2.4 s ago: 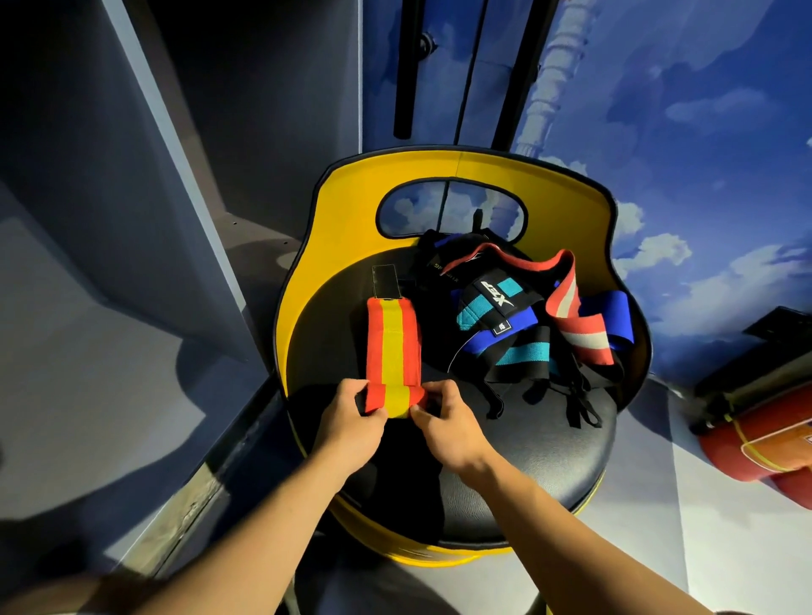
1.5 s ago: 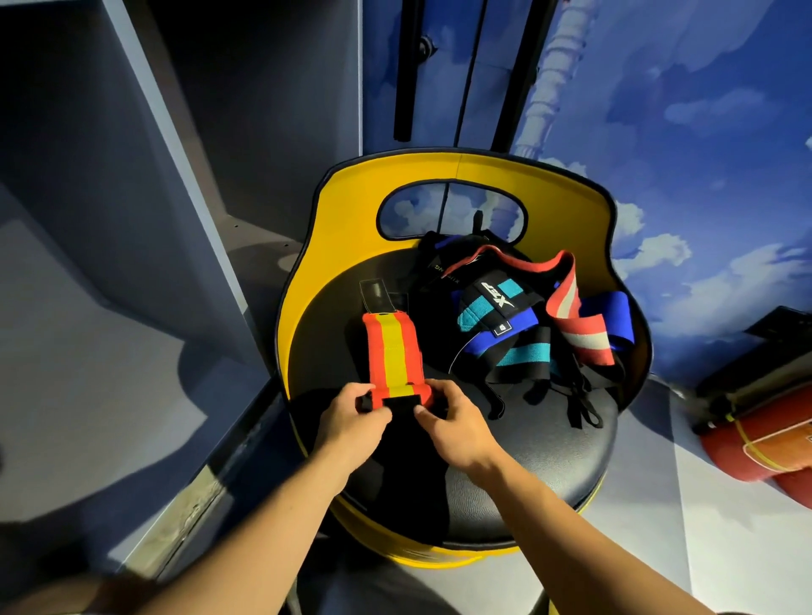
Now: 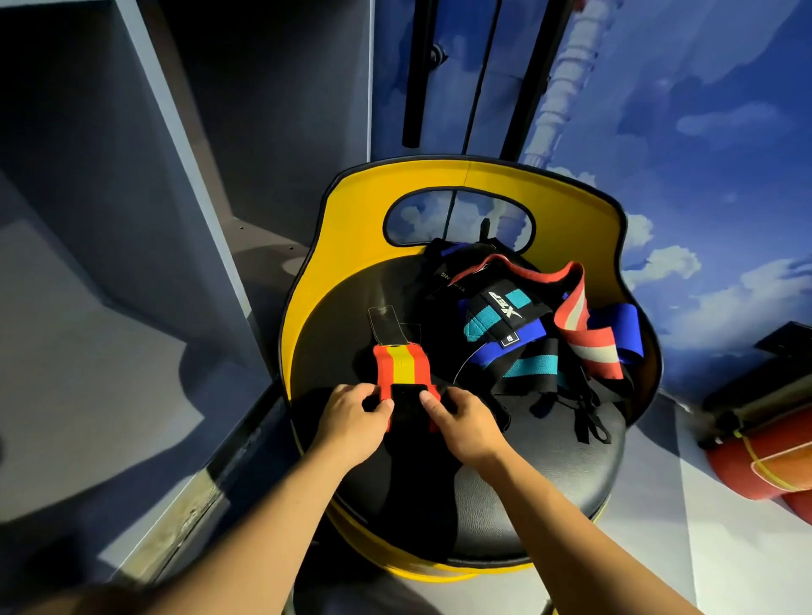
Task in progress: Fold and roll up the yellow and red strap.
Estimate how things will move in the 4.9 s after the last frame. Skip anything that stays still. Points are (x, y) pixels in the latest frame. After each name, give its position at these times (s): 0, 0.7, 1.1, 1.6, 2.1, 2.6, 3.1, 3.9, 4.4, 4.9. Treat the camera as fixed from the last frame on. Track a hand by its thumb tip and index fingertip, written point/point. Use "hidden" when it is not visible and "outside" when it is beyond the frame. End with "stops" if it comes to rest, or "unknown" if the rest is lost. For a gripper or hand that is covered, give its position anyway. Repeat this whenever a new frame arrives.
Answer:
yellow and red strap: (403, 377) (403, 390) (401, 385) (403, 384) (405, 389) (403, 396) (406, 402) (416, 379) (497, 334) (492, 331)
left hand: (387, 393)/(377, 383) (384, 404)/(383, 391) (393, 406)/(383, 394) (392, 390)/(377, 363) (389, 383)/(383, 374) (381, 374)/(388, 387) (386, 400)/(382, 378) (399, 362)/(395, 359) (481, 342)/(469, 293) (480, 340)/(470, 298)
right hand: (422, 393)/(429, 410) (421, 434)/(424, 395) (419, 389)/(423, 396) (419, 402)/(424, 370) (416, 407)/(423, 380) (418, 380)/(423, 382) (424, 400)/(427, 385) (436, 362)/(432, 366) (521, 342)/(502, 297) (536, 289)/(545, 257)

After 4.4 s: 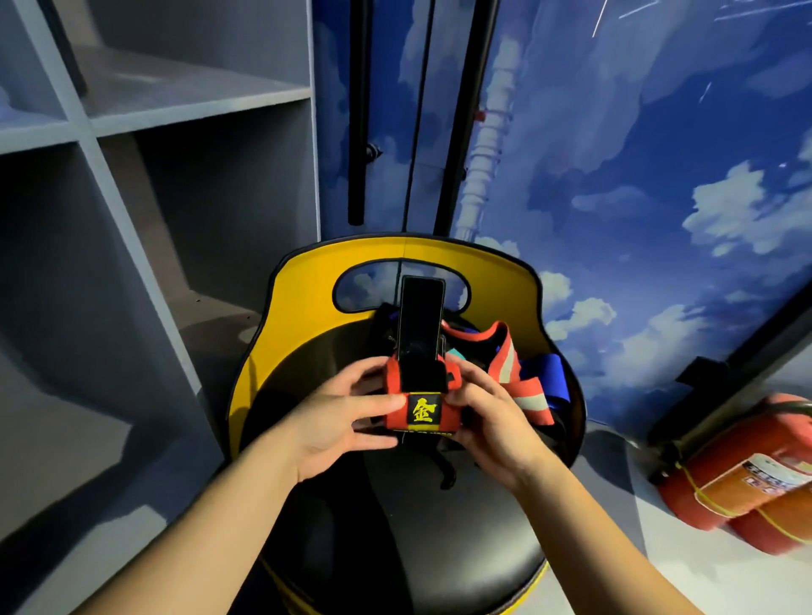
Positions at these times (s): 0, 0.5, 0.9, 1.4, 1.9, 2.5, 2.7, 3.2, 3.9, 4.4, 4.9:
yellow and red strap: (422, 396) (421, 393) (429, 407) (417, 380) (418, 368) (430, 372) (429, 370) (423, 380) (415, 406) (398, 377) (414, 369)
left hand: (405, 405)/(398, 360) (409, 403)/(401, 364) (415, 418)/(407, 381) (402, 381)/(398, 363) (420, 377)/(405, 356) (431, 394)/(411, 351) (425, 406)/(412, 338) (412, 376)/(414, 356) (406, 411)/(402, 371) (386, 374)/(393, 361) (407, 378)/(407, 351)
right hand: (443, 402)/(428, 362) (452, 354)/(460, 324) (448, 348)/(445, 338) (433, 393)/(426, 379) (430, 386)/(427, 369) (437, 381)/(448, 338) (446, 354)/(438, 341) (431, 395)/(438, 349) (440, 361)/(430, 351) (421, 401)/(409, 370) (431, 372)/(434, 333)

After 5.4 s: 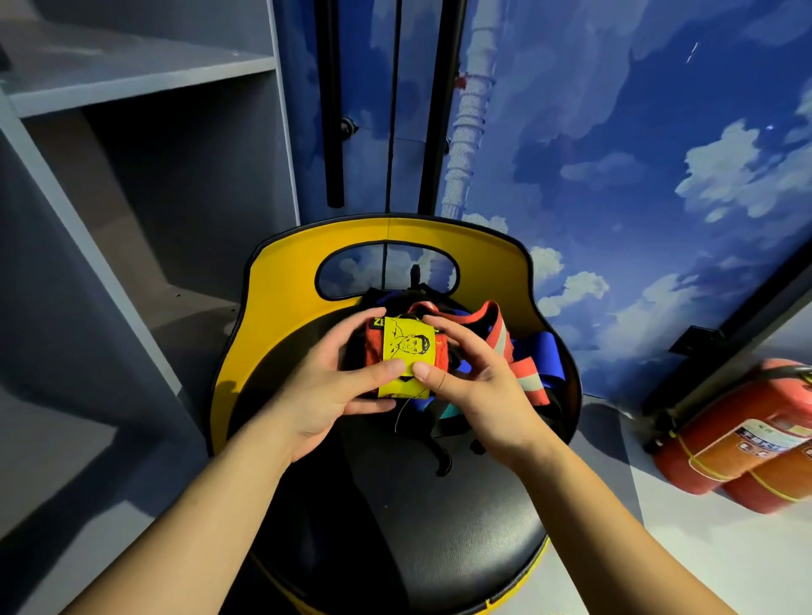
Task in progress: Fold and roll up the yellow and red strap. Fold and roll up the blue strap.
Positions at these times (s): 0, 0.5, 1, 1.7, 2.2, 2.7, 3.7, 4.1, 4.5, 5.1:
yellow and red strap: (406, 356) (404, 371) (395, 349) (377, 365) (295, 370) (268, 373) (260, 371) stops
blue Blizzstar strap: (424, 403) (424, 403) (424, 403) (424, 403) (424, 403) (424, 403) (424, 403) (424, 403) (424, 403) (462, 358)
left hand: (407, 368)/(390, 310) (402, 373)/(396, 335) (393, 365)/(372, 313) (354, 391)/(346, 344) (284, 397)/(264, 360) (267, 390)/(241, 363) (310, 389)/(300, 385) (407, 409)/(400, 406) (445, 440)/(439, 443) (437, 373)/(416, 335)
right hand: (421, 368)/(425, 319) (422, 367)/(413, 336) (389, 365)/(393, 360) (386, 389)/(401, 343) (304, 394)/(318, 351) (274, 395)/(286, 358) (321, 396)/(325, 366) (445, 418)/(447, 417) (487, 444)/(487, 444) (440, 367)/(452, 378)

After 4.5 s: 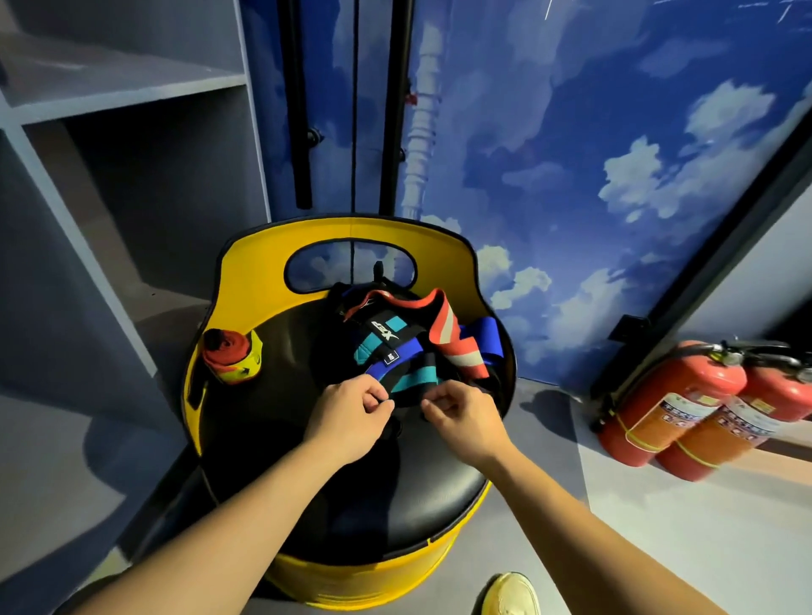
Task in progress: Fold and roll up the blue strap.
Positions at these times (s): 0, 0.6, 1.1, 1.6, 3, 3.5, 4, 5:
blue Blizzstar strap: (393, 359) (407, 339) (408, 317) (405, 311) (360, 334) (358, 343) (357, 341) (384, 384)
black and teal strap: (379, 336) (381, 329) (393, 292) (341, 299) hidden hidden hidden (312, 403)
left hand: (389, 401)/(383, 403) (388, 351)/(371, 319) (374, 313)/(371, 313) (320, 307)/(321, 319) (359, 279)/(355, 280) (356, 293)/(351, 293) (408, 270)/(387, 248) (353, 52)/(370, 83)
right hand: (424, 404)/(425, 404) (391, 346)/(401, 354) (408, 317)/(415, 323) (433, 298)/(431, 300) (389, 331)/(404, 301) (422, 272)/(418, 279) (412, 170)/(406, 179) (440, 50)/(452, 100)

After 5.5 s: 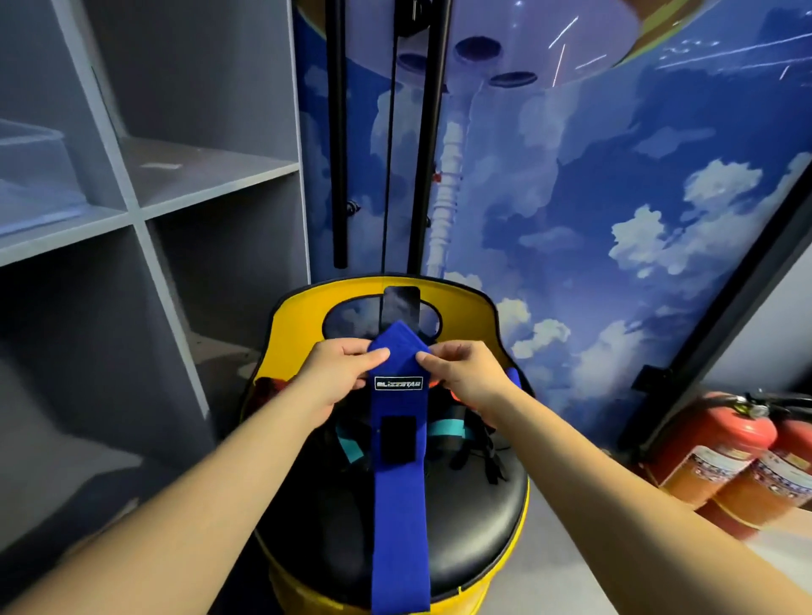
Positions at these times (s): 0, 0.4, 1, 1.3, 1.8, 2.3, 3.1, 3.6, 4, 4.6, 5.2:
blue Blizzstar strap: (400, 457) (396, 449) (409, 438) (411, 435) (409, 439) (399, 433) (388, 442) (387, 433) stops
blue Blizzstar strap: (514, 378) (514, 378) (497, 379) (492, 377) (496, 369) (478, 309) (441, 416) (450, 426) (452, 429) (468, 396) (479, 382)
left hand: (388, 351)/(390, 347) (393, 354)/(393, 349) (412, 363)/(413, 361) (414, 361)/(415, 360) (411, 360)/(412, 359) (394, 350)/(396, 349) (366, 351)/(366, 349) (366, 349)/(367, 349) (370, 345)/(371, 346) (367, 344)/(368, 346) (361, 343)/(361, 344)
right hand: (423, 355)/(421, 364) (411, 356)/(412, 363) (501, 381)/(496, 373) (505, 382)/(500, 378) (500, 364)/(500, 359) (489, 283)/(484, 283) (468, 433)/(455, 422) (445, 343)/(456, 357) (437, 349)/(452, 356) (454, 318)/(453, 317) (443, 309)/(454, 319)

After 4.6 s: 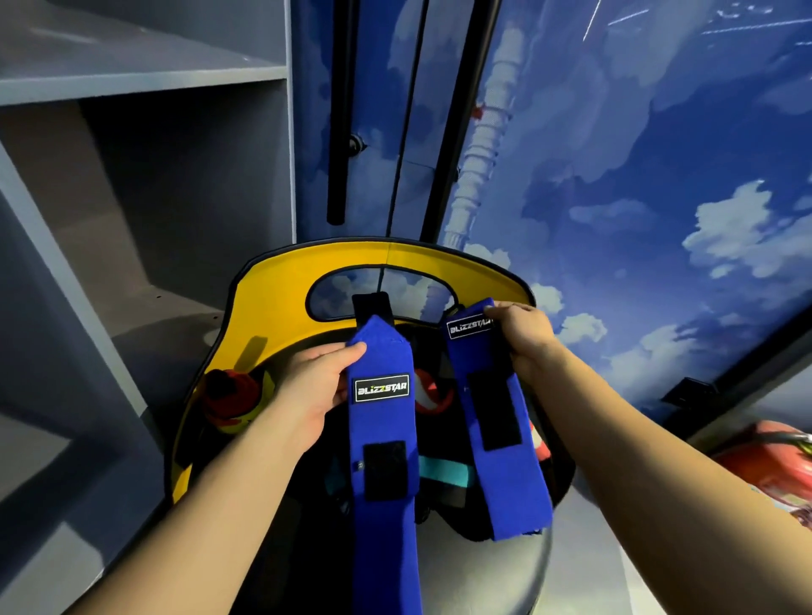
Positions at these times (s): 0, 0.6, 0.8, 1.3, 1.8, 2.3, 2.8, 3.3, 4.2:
blue Blizzstar strap: (384, 472) (380, 468) (382, 469) (382, 469) (381, 466) (372, 455) (383, 456) (384, 462) (379, 476)
blue Blizzstar strap: (497, 425) (523, 416) (527, 434) (526, 451) (529, 419) (518, 419) (493, 429) (491, 437) (490, 442)
left hand: (364, 343)/(365, 343) (356, 341)/(356, 339) (360, 342)/(360, 341) (360, 342)/(361, 341) (359, 339)/(360, 336) (337, 330)/(352, 322) (404, 341)/(380, 319) (394, 343)/(374, 324) (387, 340)/(372, 333)
right hand: (484, 312)/(481, 309) (475, 302)/(488, 315) (459, 331)/(479, 339) (450, 350)/(462, 355) (469, 300)/(469, 308) (465, 286)/(465, 291) (431, 297)/(432, 298) (425, 310)/(419, 309) (428, 323)/(423, 323)

